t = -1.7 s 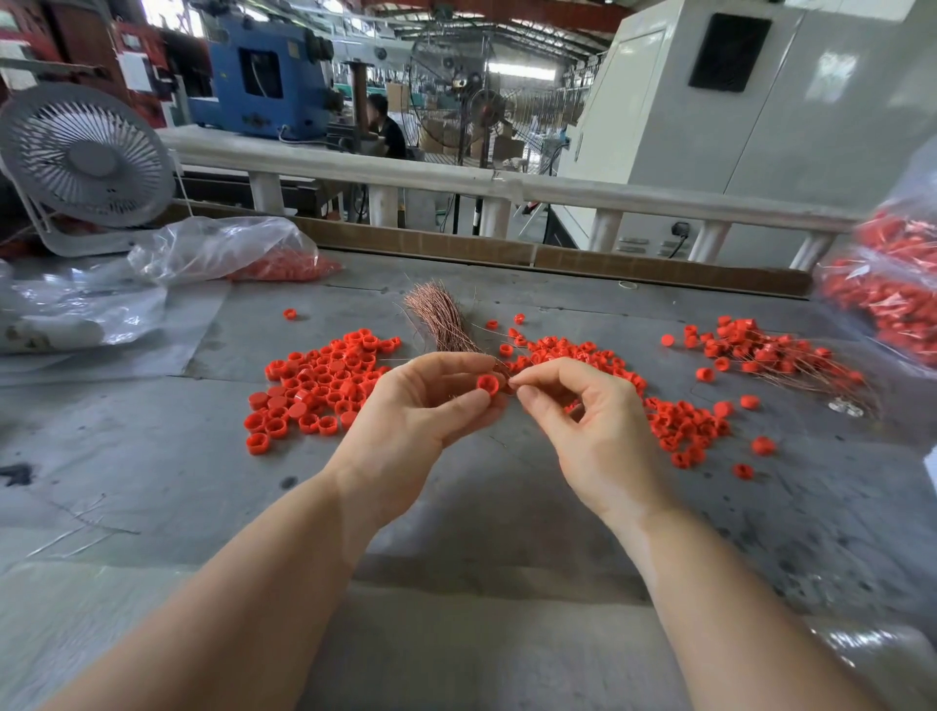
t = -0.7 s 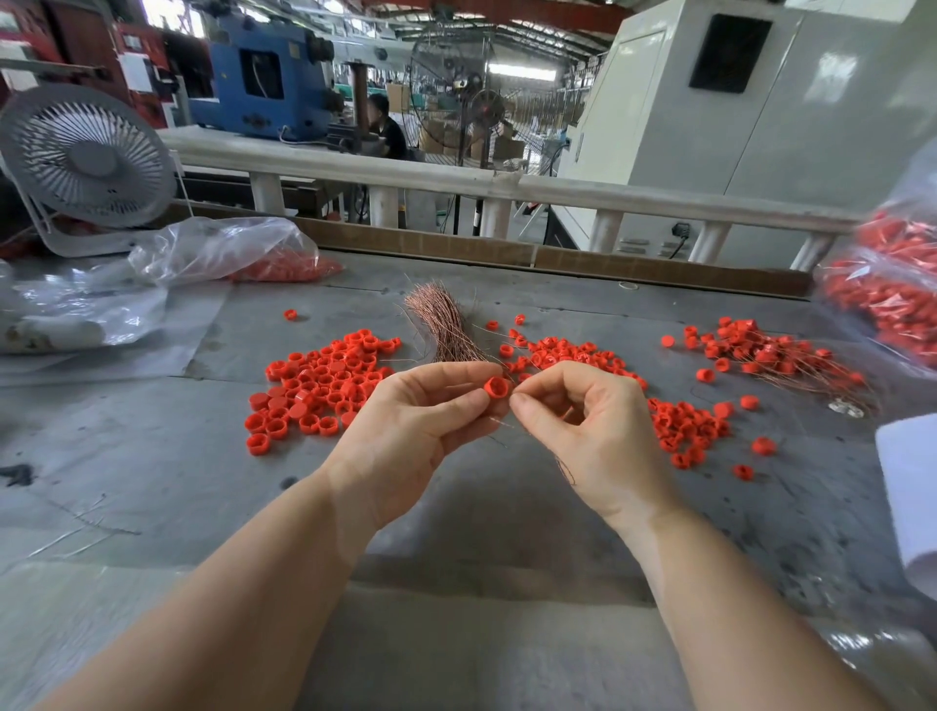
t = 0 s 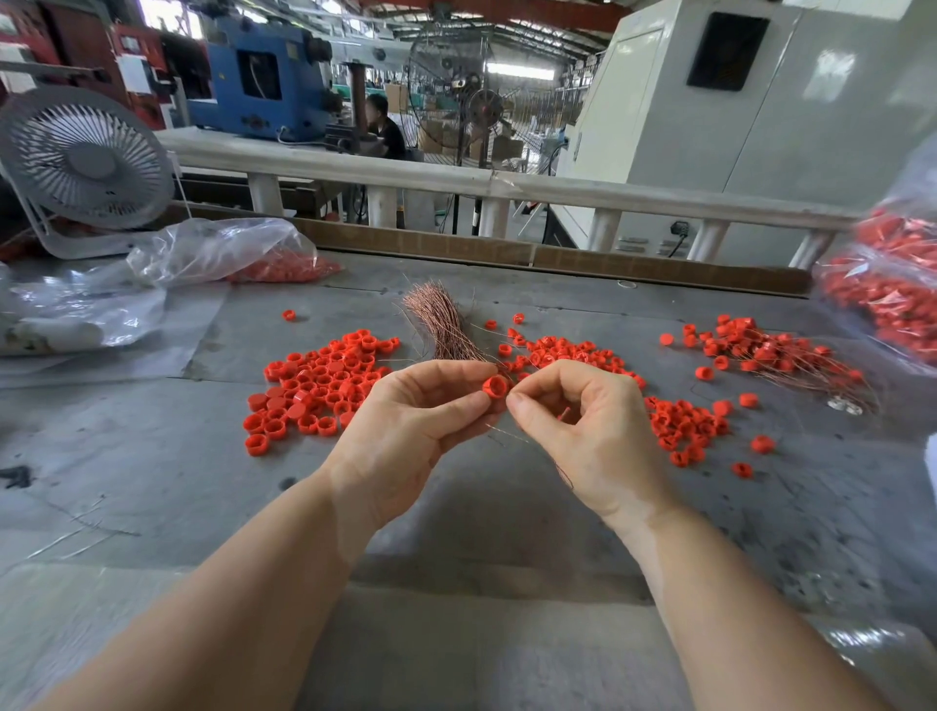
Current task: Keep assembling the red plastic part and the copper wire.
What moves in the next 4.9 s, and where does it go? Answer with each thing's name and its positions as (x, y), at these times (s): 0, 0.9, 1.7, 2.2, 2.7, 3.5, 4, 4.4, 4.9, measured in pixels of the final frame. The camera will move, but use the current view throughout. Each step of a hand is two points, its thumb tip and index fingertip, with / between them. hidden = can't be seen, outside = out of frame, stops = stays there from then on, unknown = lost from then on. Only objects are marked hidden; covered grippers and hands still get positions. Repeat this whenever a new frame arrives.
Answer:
thin copper wire: (509, 425) (509, 430) (512, 437) (517, 407) (518, 407) (520, 428) (518, 428) (507, 434) (475, 421)
left hand: (489, 403)/(500, 376) (483, 396)/(501, 378) (483, 395)/(502, 373) (486, 401)/(506, 368) (488, 396)/(512, 364) (484, 392)/(507, 368) stops
right hand: (505, 393)/(508, 409) (505, 400)/(507, 413) (507, 391)/(510, 402) (510, 389)/(512, 398) (508, 393)/(507, 400) (502, 396)/(502, 400) (499, 398)/(501, 409) (495, 404)/(498, 415) (601, 381)/(589, 374)

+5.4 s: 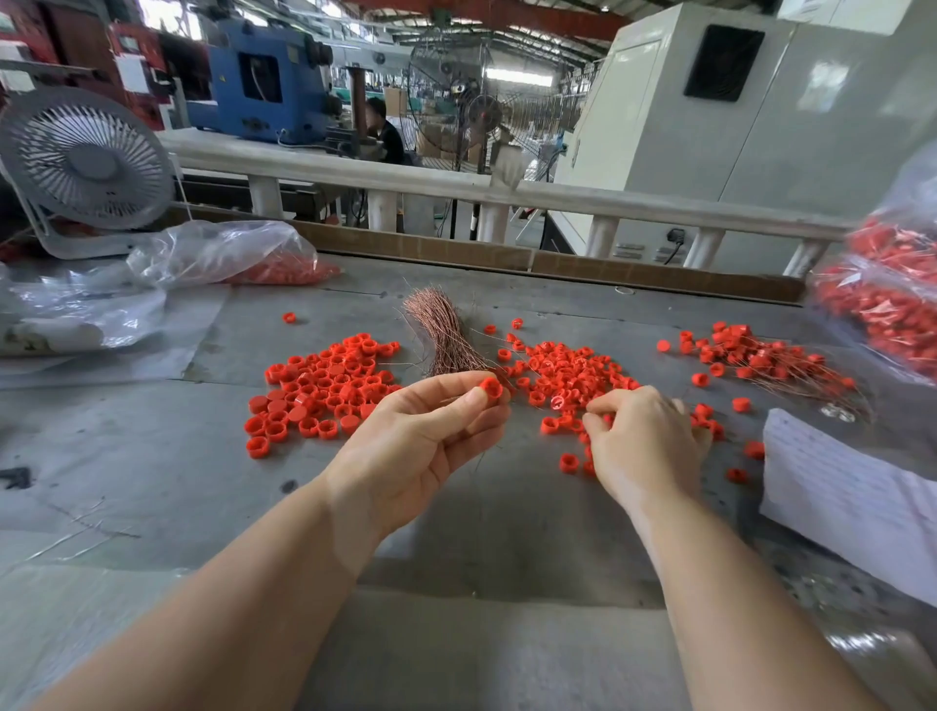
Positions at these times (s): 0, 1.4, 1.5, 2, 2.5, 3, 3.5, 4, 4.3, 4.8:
right hand: (588, 408)/(582, 406) (513, 378)/(513, 374) (515, 375)/(516, 375) (515, 379)/(514, 379) (510, 387)/(507, 387) (511, 388)/(501, 386) (507, 390)/(501, 390) (512, 382)/(505, 378) (509, 389)/(503, 384) (512, 387)/(506, 388)

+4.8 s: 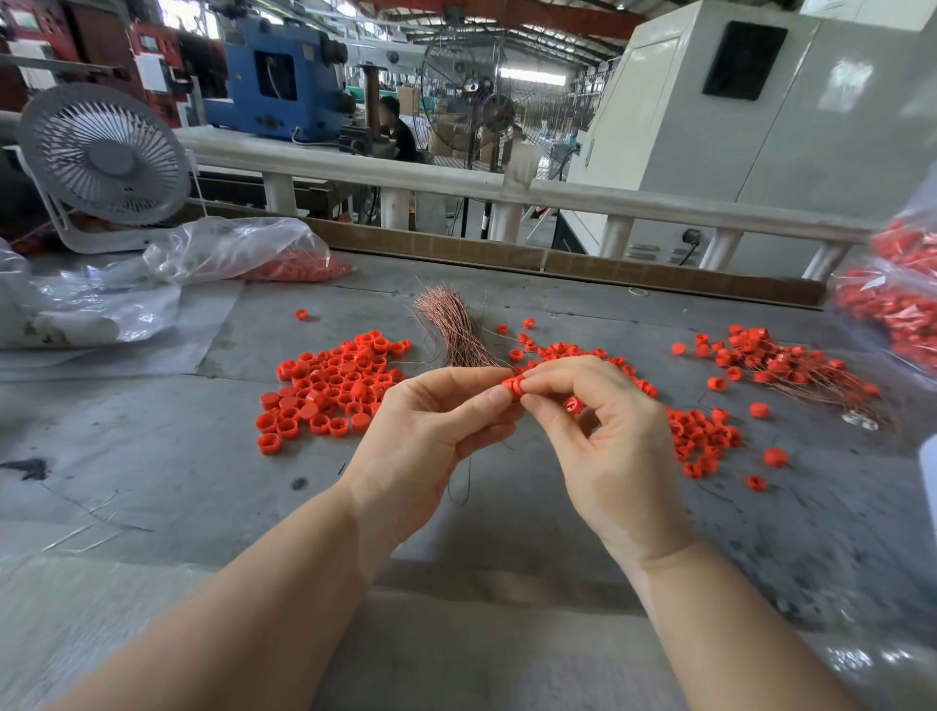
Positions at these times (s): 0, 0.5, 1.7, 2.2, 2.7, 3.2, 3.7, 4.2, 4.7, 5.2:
red plastic cap: (511, 387) (513, 393) (513, 396) (530, 401) (526, 404) (514, 403) (504, 401) (507, 403) (505, 403) (500, 399)
thin copper wire: (467, 478) (478, 464) (505, 470) (527, 467) (529, 477) (485, 473) (487, 451) hidden hidden hidden
small red plastic insert: (520, 384) (517, 392) (516, 394) (531, 399) (528, 402) (516, 401) (506, 400) stops
left hand: (510, 399)/(523, 382) (510, 404)/(521, 388) (518, 405)/(518, 402) (506, 392)/(540, 412) (513, 398)/(534, 421) (518, 417)/(524, 402) (508, 413)/(519, 394) (509, 416)/(520, 393) (507, 413)/(515, 391) (506, 408)/(514, 392)
right hand: (527, 388)/(520, 389) (524, 392)/(517, 396) (498, 418)/(507, 399) (521, 402)/(529, 407) (522, 408)/(529, 412) (514, 416)/(516, 399) (529, 409)/(514, 402) (517, 403)/(516, 407) (524, 403)/(512, 399) (518, 399)/(503, 396)

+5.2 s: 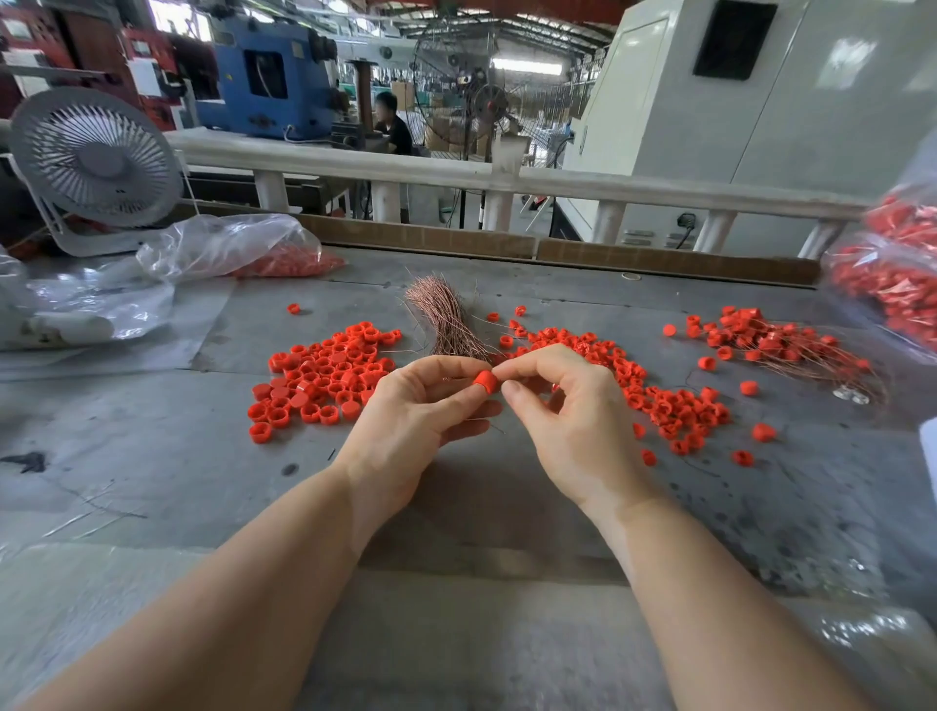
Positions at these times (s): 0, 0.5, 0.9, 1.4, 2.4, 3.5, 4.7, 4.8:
red plastic cap: (485, 381) (491, 383) (495, 381) (502, 390) (495, 384) (491, 395) (484, 397) (484, 397)
left hand: (490, 389)/(497, 373) (497, 393)/(503, 378) (501, 393)/(507, 377) (506, 406)/(519, 390) (498, 395)/(501, 377) (509, 407)/(510, 385) (496, 408)/(504, 401) (494, 405)/(502, 401)
right hand: (503, 381)/(487, 378) (477, 384)/(490, 388) (479, 382)/(482, 385) (496, 377)/(498, 408) (499, 376)/(491, 389) (498, 389)/(495, 402) (504, 383)/(499, 388) (503, 384)/(498, 386)

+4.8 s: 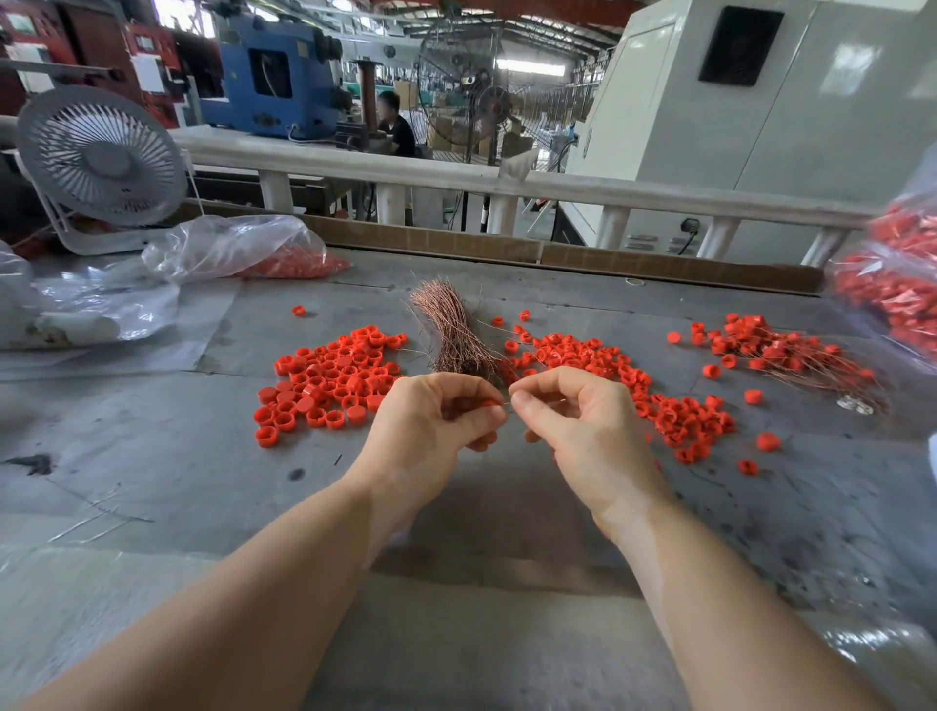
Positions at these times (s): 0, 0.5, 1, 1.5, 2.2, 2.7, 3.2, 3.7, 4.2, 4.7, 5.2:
red plastic cap: (490, 405) (501, 393) (505, 379) (502, 384) (500, 384) stops
thin copper wire: (508, 399) (499, 420) (496, 456) (490, 444) (490, 447) (509, 443) (490, 445) (493, 433) stops
left hand: (501, 412)/(509, 409) (498, 383)/(511, 417) (510, 397)/(511, 372) (501, 398)/(509, 380) (508, 396)/(509, 372) (501, 399)/(502, 367) (499, 403)/(505, 375) (499, 403)/(505, 375) (496, 405)/(498, 377) (499, 400)/(494, 358) (500, 404)/(493, 365)
right hand: (510, 392)/(505, 393) (494, 398)/(486, 377) (504, 381)/(500, 376) (501, 389)/(494, 387) (494, 395)/(493, 388) (503, 394)/(492, 381) (502, 395)/(496, 390) (505, 395)/(502, 390) (507, 393)/(499, 390) (506, 391)/(500, 392) (497, 408)/(497, 395)

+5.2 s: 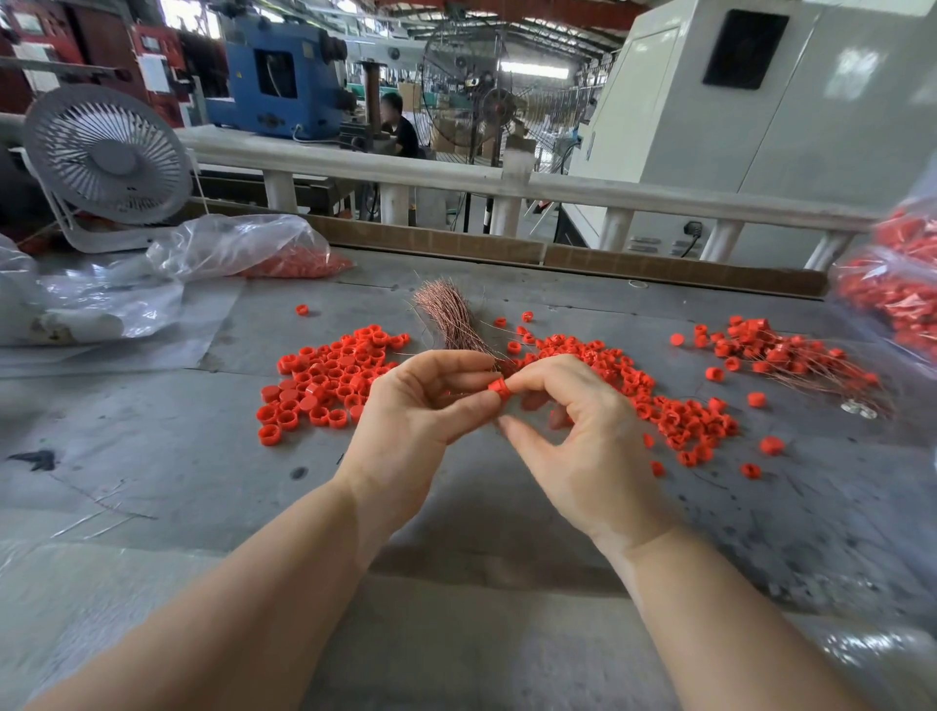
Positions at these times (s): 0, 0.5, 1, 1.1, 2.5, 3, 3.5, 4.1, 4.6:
red plastic cap: (499, 388) (518, 390) (516, 393) (516, 394) (503, 394) (508, 402) (508, 394) (501, 398) hidden
thin copper wire: (492, 428) (508, 433) (493, 447) (492, 447) (520, 388) (520, 392) (524, 387) (520, 390) (515, 389)
left hand: (504, 404)/(498, 366) (499, 400)/(522, 376) (505, 403)/(516, 388) (506, 404)/(516, 391) (502, 401)/(500, 379) (507, 415)/(495, 381) (499, 403)/(493, 393) (497, 404)/(515, 386) (504, 409)/(513, 400)
right hand: (500, 408)/(501, 396) (506, 391)/(514, 392) (501, 396)/(510, 398) (501, 398)/(510, 400) (530, 393)/(515, 379) (532, 395)/(516, 387) (538, 386)/(523, 382) (530, 378)/(521, 377) (523, 383)/(516, 378)

